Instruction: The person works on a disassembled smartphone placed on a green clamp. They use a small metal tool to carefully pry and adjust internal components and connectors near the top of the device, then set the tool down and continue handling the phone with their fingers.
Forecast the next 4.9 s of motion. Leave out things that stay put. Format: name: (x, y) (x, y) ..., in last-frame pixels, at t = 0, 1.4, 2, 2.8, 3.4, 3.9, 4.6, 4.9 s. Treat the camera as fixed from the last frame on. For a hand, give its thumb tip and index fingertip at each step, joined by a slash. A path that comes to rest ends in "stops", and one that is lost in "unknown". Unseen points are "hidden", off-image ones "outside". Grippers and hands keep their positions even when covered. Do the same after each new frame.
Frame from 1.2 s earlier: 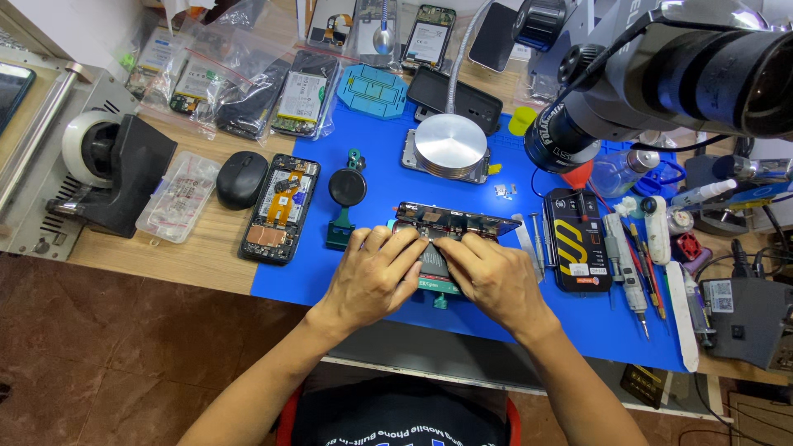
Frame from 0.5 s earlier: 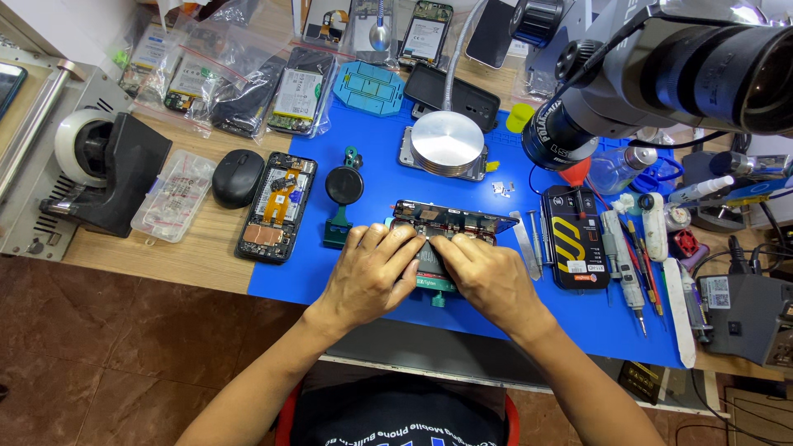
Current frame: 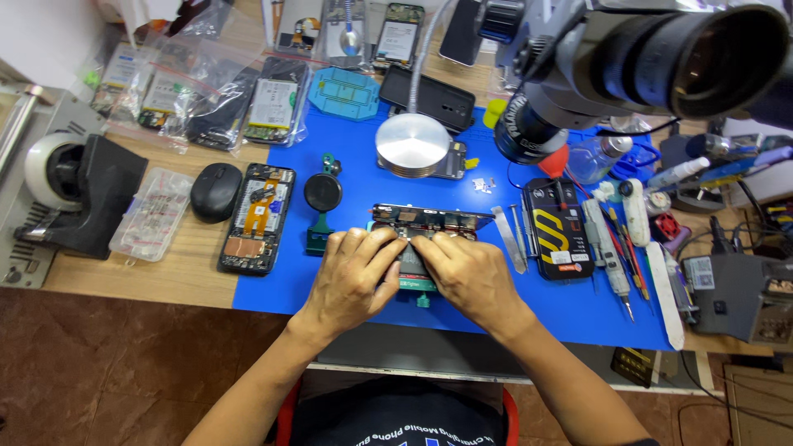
left hand: (399, 264)/(404, 242) (346, 265)/(352, 251) (345, 265)/(352, 253) (338, 261)/(344, 250) stops
right hand: (422, 253)/(416, 245) (492, 192)/(495, 194) (498, 190)/(500, 197) (494, 189)/(504, 192) (498, 180)/(492, 170) (493, 188)/(499, 187) (493, 178)/(484, 170) (498, 181)/(495, 180)

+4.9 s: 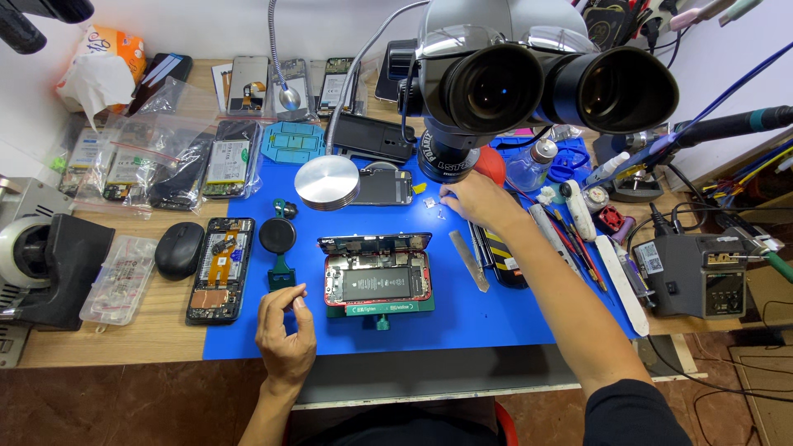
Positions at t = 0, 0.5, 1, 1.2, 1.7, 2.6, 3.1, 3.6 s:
left hand: (297, 301)/(302, 287) (298, 300)/(303, 286) (297, 302)/(301, 288) (298, 301)/(302, 287) (310, 267)/(317, 258) (417, 330)/(423, 316) (418, 329)/(423, 315) (426, 332)/(432, 320)
right hand: (445, 201)/(443, 201) (444, 205)/(429, 186) (443, 210)/(434, 200) (441, 202)/(437, 199) (443, 200)/(441, 198) (455, 206)/(457, 203) (457, 200)/(458, 199) (462, 201)/(465, 203)

